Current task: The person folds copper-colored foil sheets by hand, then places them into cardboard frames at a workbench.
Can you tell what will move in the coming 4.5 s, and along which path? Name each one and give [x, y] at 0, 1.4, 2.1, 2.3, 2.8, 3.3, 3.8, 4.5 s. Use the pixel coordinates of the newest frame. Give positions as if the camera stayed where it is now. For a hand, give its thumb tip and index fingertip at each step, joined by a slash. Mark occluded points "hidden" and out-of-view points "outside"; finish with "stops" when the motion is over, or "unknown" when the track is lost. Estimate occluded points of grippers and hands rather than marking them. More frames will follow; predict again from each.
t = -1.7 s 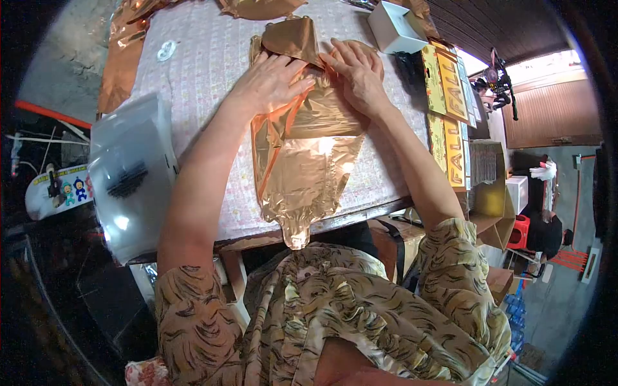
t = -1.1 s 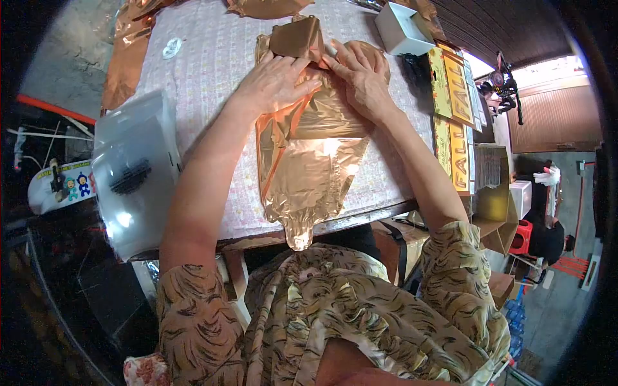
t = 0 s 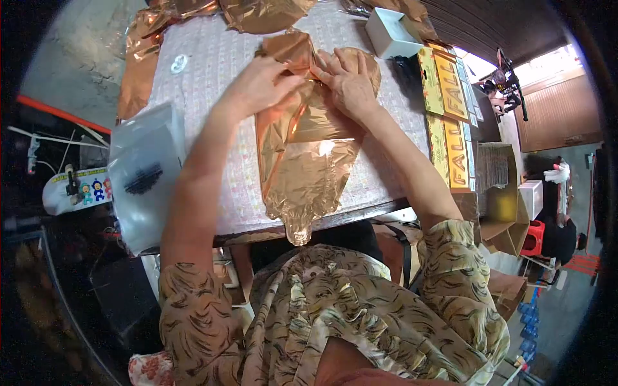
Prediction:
copper foil balloon sheet: [309, 133] [309, 134] [309, 134] [308, 134] [302, 145] [309, 139] [313, 137] [303, 138]
left hand: [299, 82]/[283, 78] [309, 94]/[306, 79] [310, 93]/[311, 73] [309, 92]/[311, 75] [309, 94]/[312, 74] [309, 93]/[312, 74] [310, 92]/[312, 75] [306, 99]/[307, 87]
right hand: [330, 82]/[313, 62] [322, 49]/[309, 36] [342, 90]/[317, 75] [346, 91]/[317, 76] [288, 172]/[264, 159] [318, 210]/[302, 201] [362, 89]/[376, 93] [361, 94]/[357, 73]

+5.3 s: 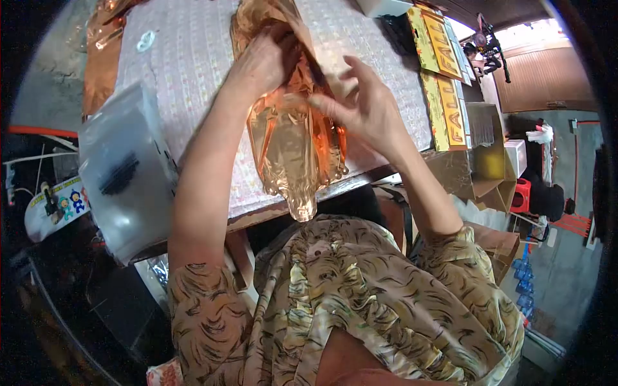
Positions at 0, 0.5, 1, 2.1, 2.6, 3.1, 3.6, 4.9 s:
copper foil balloon sheet: [294, 106] [298, 112] [294, 110] [288, 102] [289, 100] [288, 98] [285, 99] [281, 97]
left hand: [293, 51]/[296, 38] [298, 49]/[298, 33] [295, 50]/[298, 32] [293, 54]/[293, 39] [295, 54]/[298, 37] [294, 58]/[294, 29] [292, 51]/[295, 31] [305, 23]/[303, 20]
right hand: [321, 89]/[343, 61] [322, 92]/[341, 85] [321, 74]/[327, 44] [303, 71]/[308, 42] [306, 67]/[309, 42] [299, 67]/[305, 40] [293, 72]/[304, 42] [293, 72]/[302, 39]

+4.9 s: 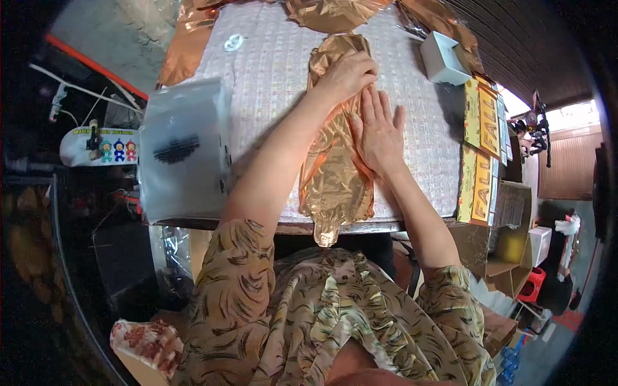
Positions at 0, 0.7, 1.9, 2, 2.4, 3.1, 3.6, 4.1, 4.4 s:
copper foil balloon sheet: [337, 135] [338, 137] [339, 148] [339, 150] [340, 146] [342, 140] [339, 137] [338, 129] [339, 130]
right hand: [353, 117]/[368, 89] [351, 116]/[369, 90] [359, 128]/[361, 95] [357, 122]/[366, 92] unknown

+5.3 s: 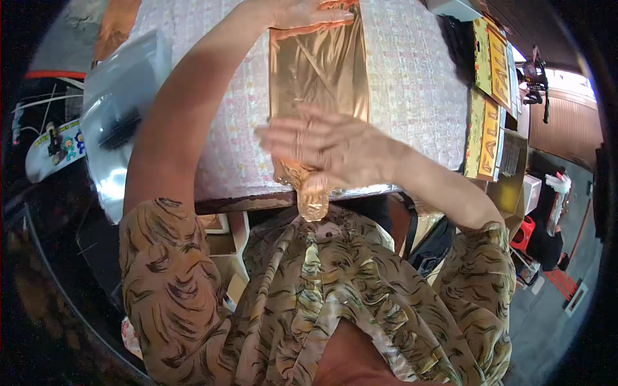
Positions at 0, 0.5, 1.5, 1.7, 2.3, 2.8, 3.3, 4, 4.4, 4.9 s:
copper foil balloon sheet: [318, 77] [321, 70] [322, 72] [322, 73] [324, 69] [327, 72] [309, 53] [319, 8] stops
right hand: [304, 189]/[265, 139] [380, 76]/[359, 43] [377, 122]/[362, 92] [377, 69]/[355, 45] [371, 72]/[351, 54] [370, 71]/[354, 55] [378, 62]/[361, 38] [360, 53]/[362, 43] [357, 47]/[366, 43] [355, 47]/[363, 40]

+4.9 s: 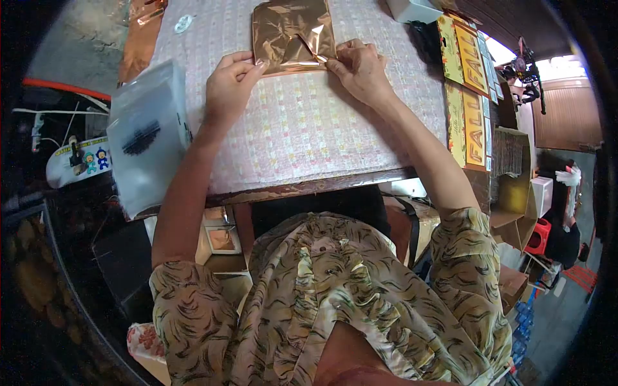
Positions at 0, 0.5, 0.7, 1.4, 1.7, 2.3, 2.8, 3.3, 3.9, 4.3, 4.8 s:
copper foil balloon sheet: [293, 37] [293, 33] [294, 34] [292, 35] [285, 34] [283, 39] [284, 39] [286, 37] [292, 37] [293, 38] [278, 12]
left hand: [263, 68]/[256, 71] [263, 71]/[251, 79] [263, 72]/[251, 79] [263, 72]/[253, 80] [264, 72]/[254, 79] [253, 68]/[244, 56] [265, 38]/[259, 17] [283, 77]/[267, 36] [282, 79]/[267, 37] [282, 79]/[267, 37] [254, 49]/[220, 9]
right hand: [329, 64]/[337, 57] [325, 55]/[340, 53] [323, 38]/[337, 43] [326, 25]/[334, 20] [303, 29]/[314, 3] [287, 38]/[303, 12] unknown

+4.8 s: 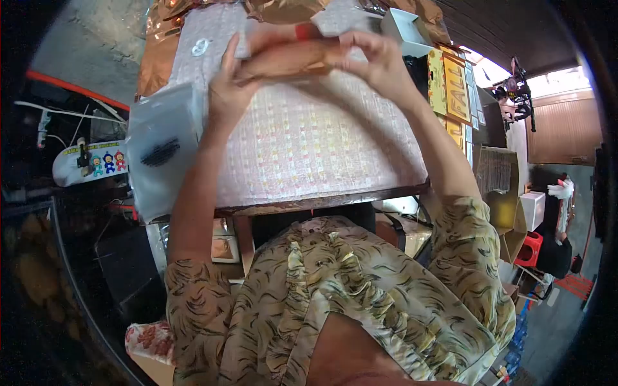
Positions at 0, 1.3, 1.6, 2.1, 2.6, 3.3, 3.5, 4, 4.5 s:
copper foil balloon sheet: [290, 56] [304, 128] [301, 128] [300, 124] [298, 121] [299, 122] [299, 121] [302, 128] [306, 126]
left hand: [267, 84]/[238, 44] [307, 113]/[318, 89] [253, 89]/[257, 79] [257, 88]/[257, 82] [259, 97]/[259, 89] [258, 80]/[256, 78] [252, 79]/[254, 77] [287, 110]/[296, 85] [286, 111]/[297, 87]
right hand: [329, 63]/[329, 55] [333, 116]/[324, 102] [331, 116]/[326, 106] [329, 117]/[322, 107] [326, 119]/[323, 107] [328, 119]/[323, 106] [329, 119]/[324, 106] [330, 120]/[325, 107] [352, 114]/[335, 104]

